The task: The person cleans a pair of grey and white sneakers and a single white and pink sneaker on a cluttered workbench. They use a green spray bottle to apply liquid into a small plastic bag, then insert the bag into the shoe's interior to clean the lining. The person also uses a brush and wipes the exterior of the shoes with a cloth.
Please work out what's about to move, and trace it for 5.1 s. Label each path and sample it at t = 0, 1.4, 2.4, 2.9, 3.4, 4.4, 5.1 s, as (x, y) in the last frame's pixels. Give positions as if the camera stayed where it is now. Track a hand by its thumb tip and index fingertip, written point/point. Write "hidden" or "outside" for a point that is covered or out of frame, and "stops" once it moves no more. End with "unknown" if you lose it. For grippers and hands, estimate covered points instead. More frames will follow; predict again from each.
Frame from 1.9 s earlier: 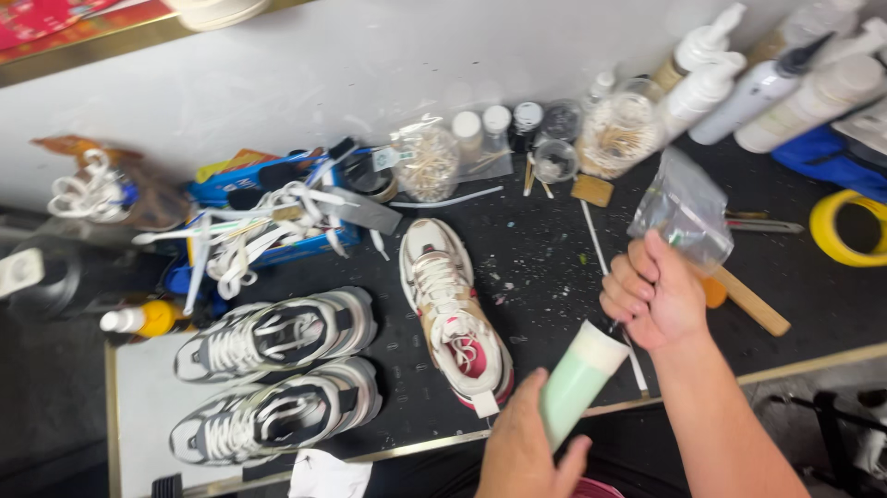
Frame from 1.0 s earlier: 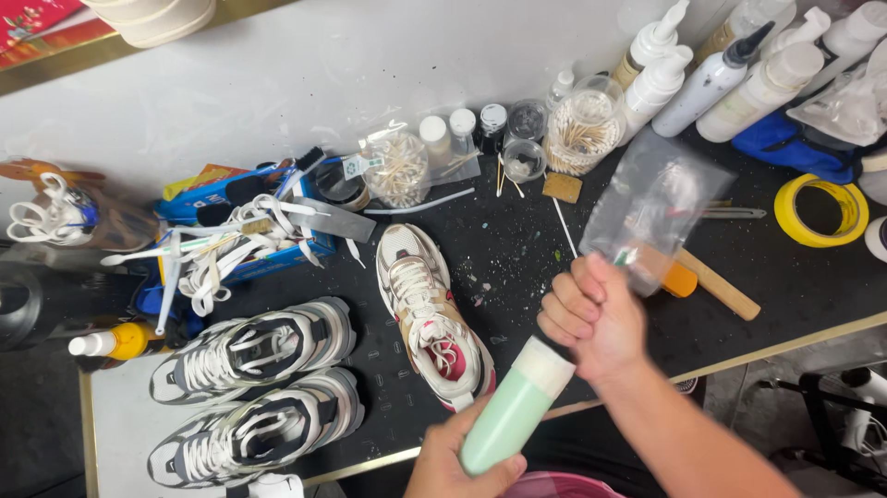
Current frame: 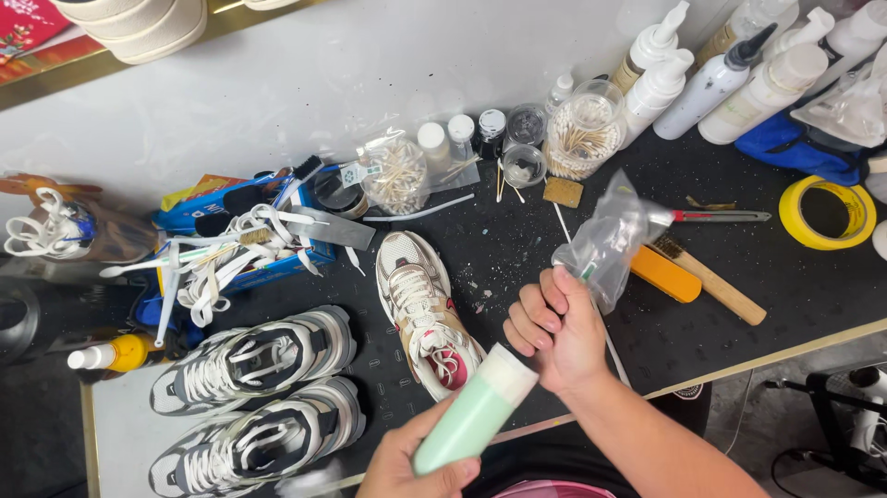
mint green hand pump with black nozzle: (478, 408) (482, 399) (468, 390) (501, 430) (560, 388) (791, 91) (751, 125)
clear inflatable plastic bag: (613, 238) (632, 234) (593, 208) (568, 237) (623, 212) (841, 241) (814, 259)
left hand: (464, 471)/(465, 403) (462, 462)/(462, 386) (461, 446)/(443, 371) (487, 438)/(477, 381) (585, 355)/(568, 353) (850, 110)/(849, 56) (826, 138)/(806, 97)
right hand: (573, 257)/(577, 302) (586, 259)/(580, 300) (580, 272)/(516, 251) (558, 293)/(528, 301) (609, 258)/(576, 269) (764, 267)/(729, 268) (757, 291)/(724, 290)

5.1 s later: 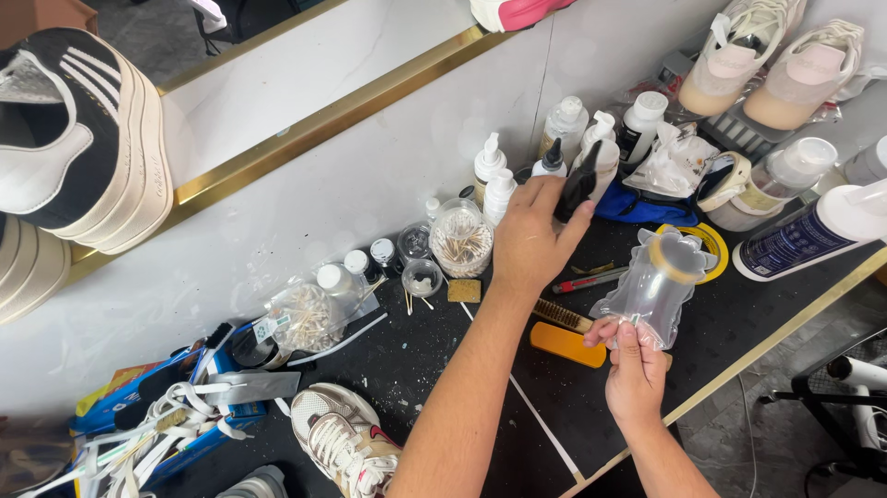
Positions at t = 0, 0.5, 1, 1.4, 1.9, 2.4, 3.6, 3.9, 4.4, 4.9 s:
mint green hand pump with black nozzle: (565, 201) (581, 188) (579, 198) (541, 230) stops
clear inflatable plastic bag: (654, 288) (645, 286) (628, 300) (441, 397) (447, 409) (436, 443) (434, 414) (421, 434) (424, 434) (415, 430)
white and pink sneaker: (349, 445) (349, 445) (349, 445) (349, 445) (353, 468) (339, 469) (381, 416) (387, 415) (385, 415) (379, 414)
left hand: (595, 209)/(572, 184) (600, 193)/(582, 171) (596, 213)/(553, 175) (439, 397)/(419, 351) outside (360, 495)/(371, 475) (400, 430)/(377, 403) (393, 427)/(378, 412) (394, 423)/(380, 415) (400, 423)/(390, 419)
right hand: (627, 327)/(605, 333) (622, 328)/(600, 335) (611, 353)/(596, 361) (496, 423)/(484, 369) (467, 414)/(455, 373) (455, 475)/(461, 414) (467, 429)/(427, 408) (454, 450)/(412, 439) (445, 454)/(402, 443) (430, 444)/(415, 413)

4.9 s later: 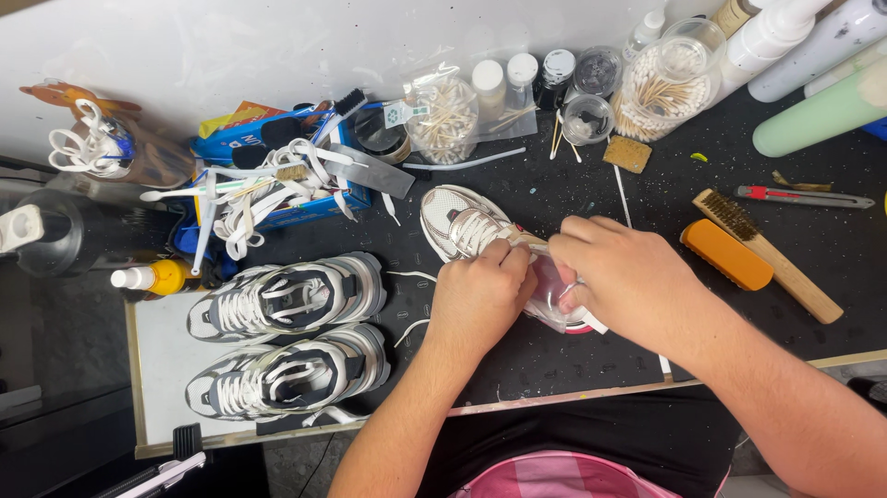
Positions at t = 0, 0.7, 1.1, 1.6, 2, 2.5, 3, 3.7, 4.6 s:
clear inflatable plastic bag: (552, 288) (552, 280) (550, 281) (548, 283) (547, 283) (548, 285) (661, 288) (632, 238) (686, 236)
white and pink sneaker: (504, 253) (506, 251) (504, 251) (505, 249) (503, 248) (507, 247) (521, 260) (529, 263) (517, 254)
left hand: (527, 272)/(518, 264) (525, 266)/(517, 264) (522, 268)/(517, 268) (523, 266)/(518, 266) (523, 267)/(522, 254) (530, 254)/(523, 243) (503, 249)/(505, 241) (515, 253)/(497, 237) (488, 230)/(467, 233)
right hand: (562, 308)/(562, 272) (561, 307)/(531, 235) (554, 300)/(526, 233) (550, 295)/(525, 232) (545, 287)/(529, 235) (537, 320)/(543, 260) (673, 298)/(685, 258) (618, 282)/(670, 251) (680, 291)/(746, 261)

